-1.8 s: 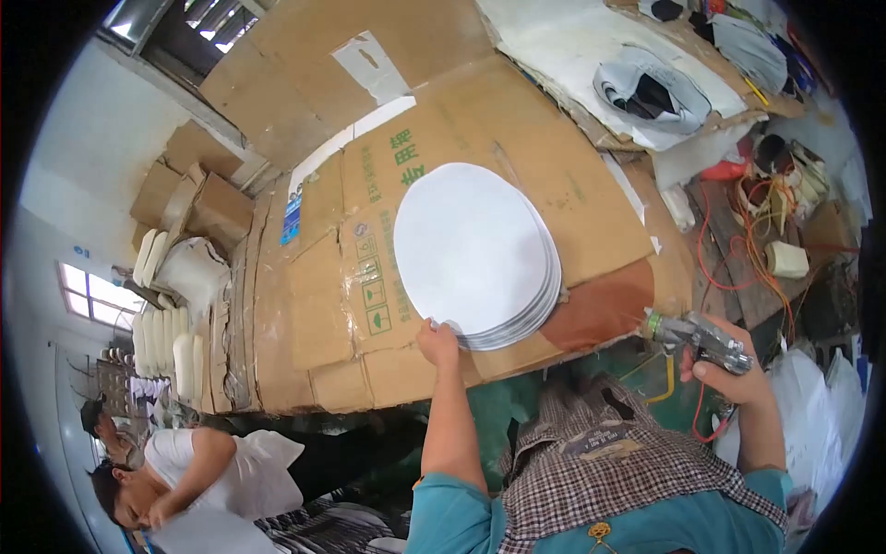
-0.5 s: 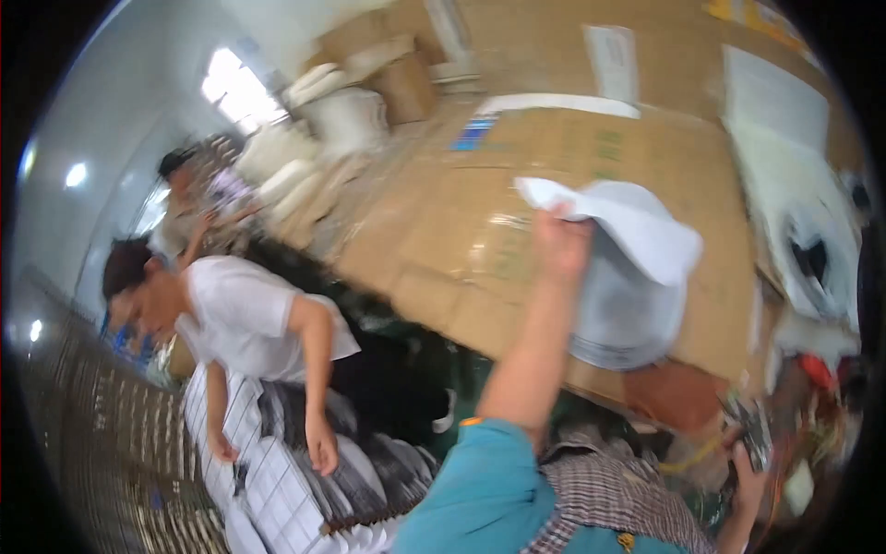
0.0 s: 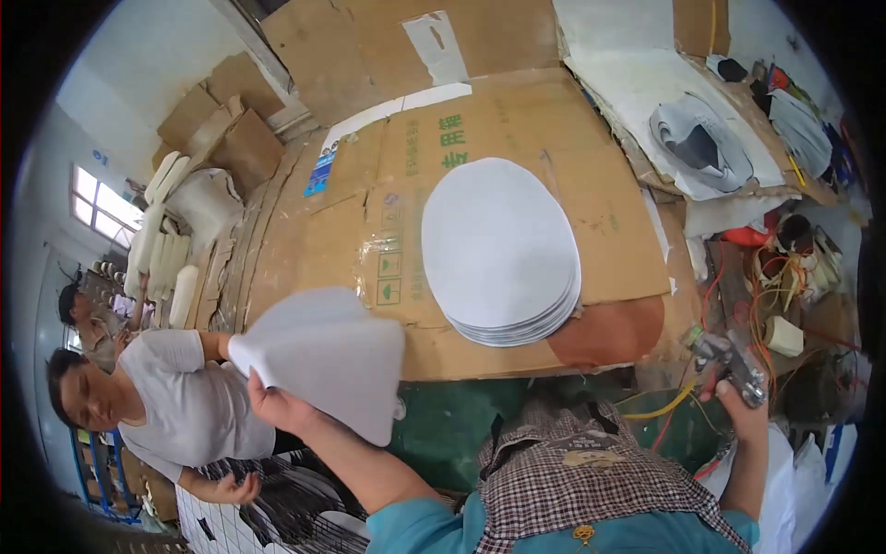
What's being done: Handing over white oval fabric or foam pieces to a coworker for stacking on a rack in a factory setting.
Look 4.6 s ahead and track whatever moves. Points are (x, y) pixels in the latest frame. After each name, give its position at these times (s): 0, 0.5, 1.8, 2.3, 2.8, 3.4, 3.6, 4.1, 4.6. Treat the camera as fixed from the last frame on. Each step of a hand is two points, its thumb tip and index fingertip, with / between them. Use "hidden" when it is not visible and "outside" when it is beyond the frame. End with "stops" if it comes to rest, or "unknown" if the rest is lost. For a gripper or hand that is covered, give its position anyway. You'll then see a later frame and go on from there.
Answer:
metal spray gun: (728, 363) (708, 382) (727, 405) (737, 370) (739, 353) (723, 368) (736, 366) (718, 360) (729, 401)
white oval fabric piece: (327, 357) (320, 375) hidden hidden hidden hidden hidden hidden hidden
white oval fabric piece: (498, 242) (498, 242) (498, 242) (541, 214) (533, 205) (419, 281) (360, 338) (262, 329) hidden
left hand: (250, 375)/(254, 347) (247, 397)/(245, 380) (442, 314)/(436, 308) (449, 309)/(447, 310) (466, 306)/(453, 298) (298, 309)/(302, 283) (271, 340)/(278, 312) (262, 378)/(261, 360) (379, 334)/(376, 330)
right hand: (721, 387)/(722, 341) (692, 407)/(697, 372) (717, 429)/(721, 385) (726, 387)/(728, 348) (728, 377)/(729, 338) (717, 390)/(709, 355) (728, 388)/(728, 353) (704, 384)/(707, 349) (715, 430)/(721, 385)

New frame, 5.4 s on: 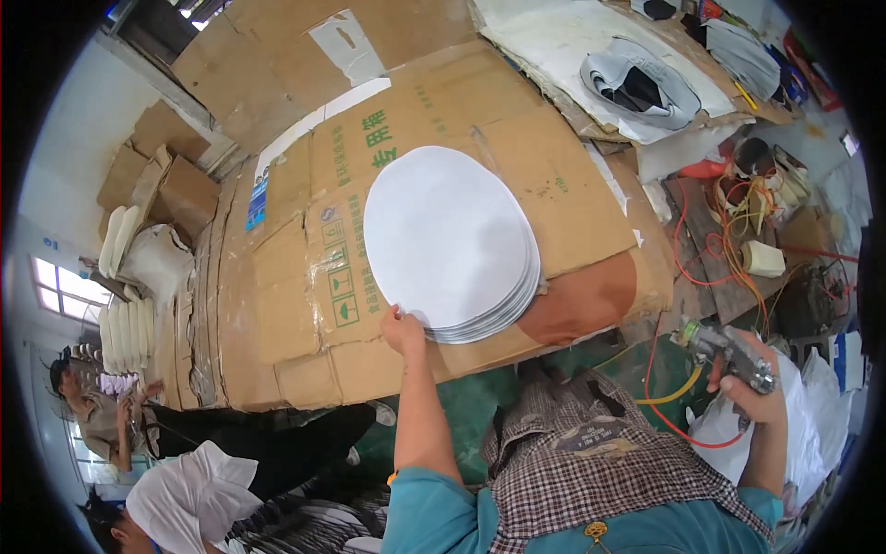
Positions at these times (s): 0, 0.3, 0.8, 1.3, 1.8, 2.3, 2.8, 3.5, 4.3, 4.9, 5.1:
metal spray gun: (728, 353) (709, 357) (730, 320) (719, 324) (721, 325) (729, 341) (699, 367) (711, 403) (728, 365) (724, 337) (702, 345)
white oval fabric piece: (447, 237) (447, 237) (447, 234) (448, 233) (429, 223) (310, 403) (260, 375) hidden hidden hidden hidden
left hand: (405, 316)/(397, 308) (409, 312)/(398, 308) (405, 310)/(403, 313) (407, 305)/(406, 308) (376, 277)/(363, 265) (243, 398)/(248, 371) (255, 416)/(249, 391) (358, 368)/(353, 356) (421, 316)/(408, 312) (411, 299)/(408, 296) (419, 295)/(416, 293)
right hand: (723, 388)/(722, 336) (705, 391)/(697, 341) (719, 356)/(713, 310) (713, 347)/(705, 306) (718, 353)/(704, 308) (717, 380)/(716, 336) (680, 401)/(683, 351) (699, 434)/(704, 375) (719, 398)/(717, 349) (717, 362)/(711, 317) (699, 375)/(689, 329)

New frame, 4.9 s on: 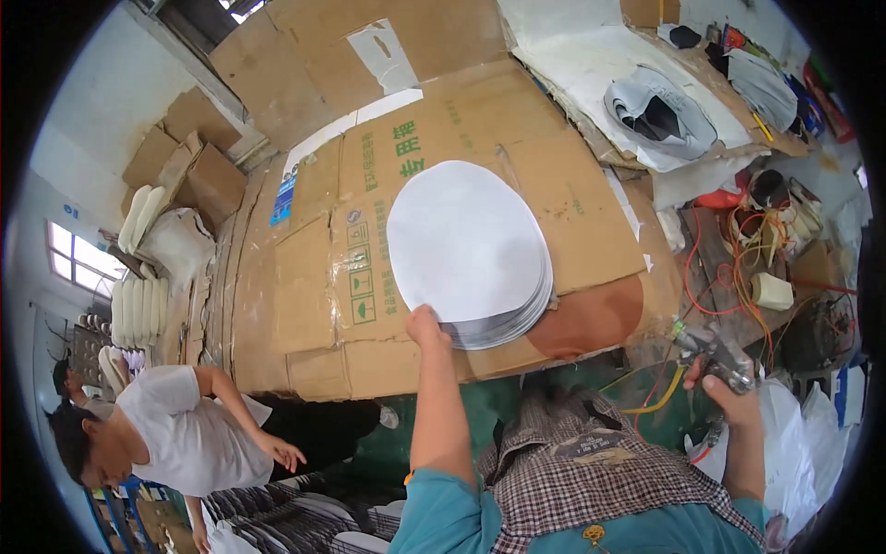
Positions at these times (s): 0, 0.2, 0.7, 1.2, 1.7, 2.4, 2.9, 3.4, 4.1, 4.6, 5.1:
metal spray gun: (717, 356) (696, 362) (703, 378) (687, 395) (695, 418) (719, 412) (707, 395) (682, 373) (696, 390) (717, 410) (713, 403)
white oval fabric piece: (465, 242) (464, 244) (362, 314) (304, 426) (238, 372) hidden hidden hidden hidden hidden hidden
white oval fabric piece: hidden hidden (462, 255) (462, 255) (462, 255) (462, 255) (468, 248) (474, 243) (409, 247) (323, 356) (312, 411)
left hand: (427, 305)/(425, 303) (435, 303)/(432, 300) (266, 331)/(272, 302) (242, 417)/(238, 383) (256, 433)/(254, 409) (412, 329)/(408, 322) (429, 320)/(423, 320) (418, 306)/(421, 304) (287, 261)/(293, 244) (214, 385)/(221, 361) (199, 431)/(205, 404)
right hand: (709, 378)/(707, 337) (691, 389)/(685, 348) (694, 409)/(690, 359) (671, 433)/(670, 382) (680, 452)/(687, 395) (705, 441)/(714, 392) (701, 426)/(702, 375) (682, 400)/(681, 352) (686, 418)/(690, 372) (703, 441)/(709, 391) (690, 430)/(699, 386)

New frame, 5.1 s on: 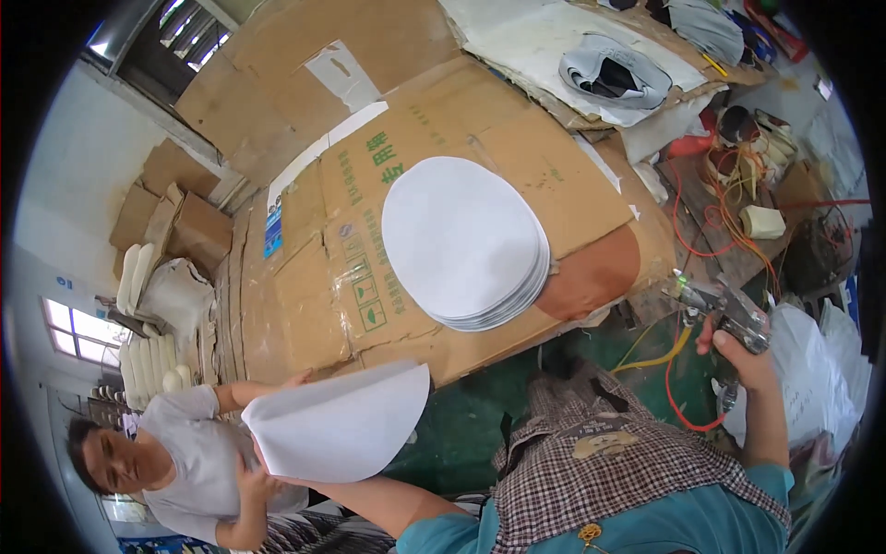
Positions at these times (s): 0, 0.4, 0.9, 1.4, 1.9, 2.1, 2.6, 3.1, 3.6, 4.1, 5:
metal spray gun: (728, 309) (730, 327) (719, 269) (697, 275) (662, 258) (682, 225) (672, 258) (680, 291) (705, 315) (702, 316) (709, 286)
white oval fabric piece: (339, 422) (325, 431) (238, 499) hidden hidden hidden hidden hidden hidden hidden hidden
white oval fabric piece: (461, 237) (461, 237) (461, 237) (460, 235) (421, 257) (458, 233) (401, 216) (319, 414) (320, 442) (324, 437) (271, 393)
left hand: (229, 465)/(230, 437) (259, 444)/(265, 412) (393, 339)/(394, 334) (440, 313)/(433, 316) (428, 318)/(427, 319) (434, 307)/(431, 308) (324, 254)/(331, 238) (249, 434)/(250, 416) (262, 470)/(257, 450) (257, 467)/(257, 451) (253, 479)/(249, 465)
right hand: (715, 340)/(710, 299) (721, 363)/(716, 313) (713, 300)/(707, 271) (703, 299)/(687, 257) (675, 276)/(655, 242) (679, 251)/(664, 222) (670, 284)/(657, 250) (678, 318)/(664, 276) (699, 340)/(688, 295) (697, 347)/(684, 300) (703, 321)/(693, 283)

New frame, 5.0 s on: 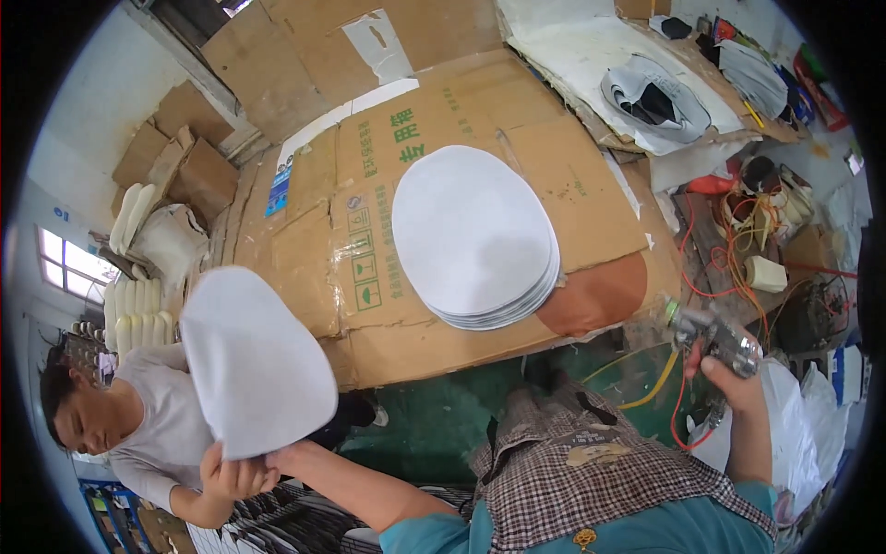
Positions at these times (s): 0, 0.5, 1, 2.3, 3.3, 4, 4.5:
metal spray gun: (717, 337) (714, 359) (713, 335) (714, 328) (716, 354) (726, 327) (720, 321)
white oval fabric piece: (471, 230) (471, 230) (474, 227) (379, 353) (327, 399) (196, 466) hidden
left hand: (223, 443)/(220, 429) (375, 330)/(375, 325) (441, 305)/(436, 306) (293, 343)/(294, 323) (297, 353)/(303, 342) (312, 359)/(315, 357) (435, 306)/(427, 304)
right hand: (705, 369)/(702, 330) (709, 388)/(703, 339) (709, 362)/(701, 317) (709, 353)/(699, 316) (707, 385)/(707, 336) (712, 355)/(713, 321) (709, 347)/(710, 307)

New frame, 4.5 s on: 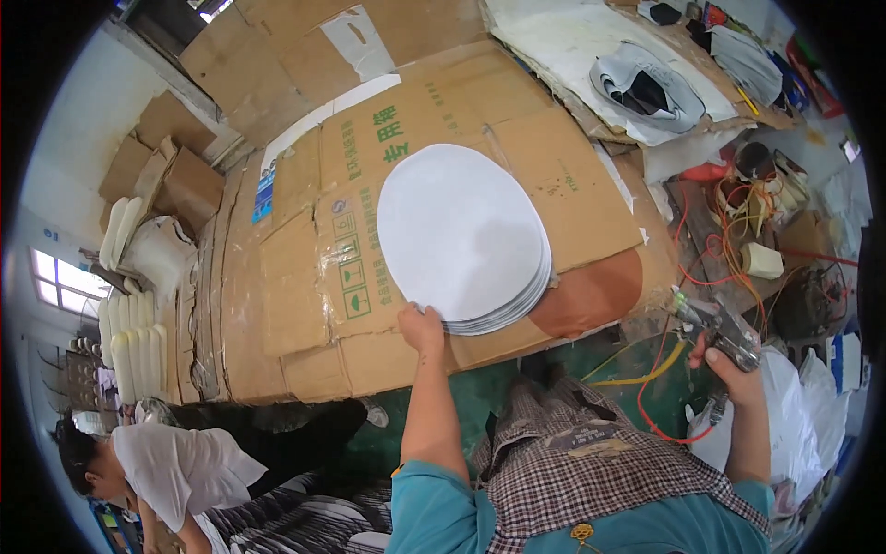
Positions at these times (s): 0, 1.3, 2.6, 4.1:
metal spray gun: (720, 328) (727, 340) (701, 365) (718, 299)
white oval fabric piece: (460, 233) (319, 367) (198, 513) hidden
left hand: (426, 309)/(417, 307) (240, 399)/(240, 372) (363, 332)/(361, 326) (430, 302)/(425, 306)
right hand: (709, 356)/(710, 312) (713, 372)/(711, 326) (695, 397)/(690, 347) (710, 328)/(701, 286)

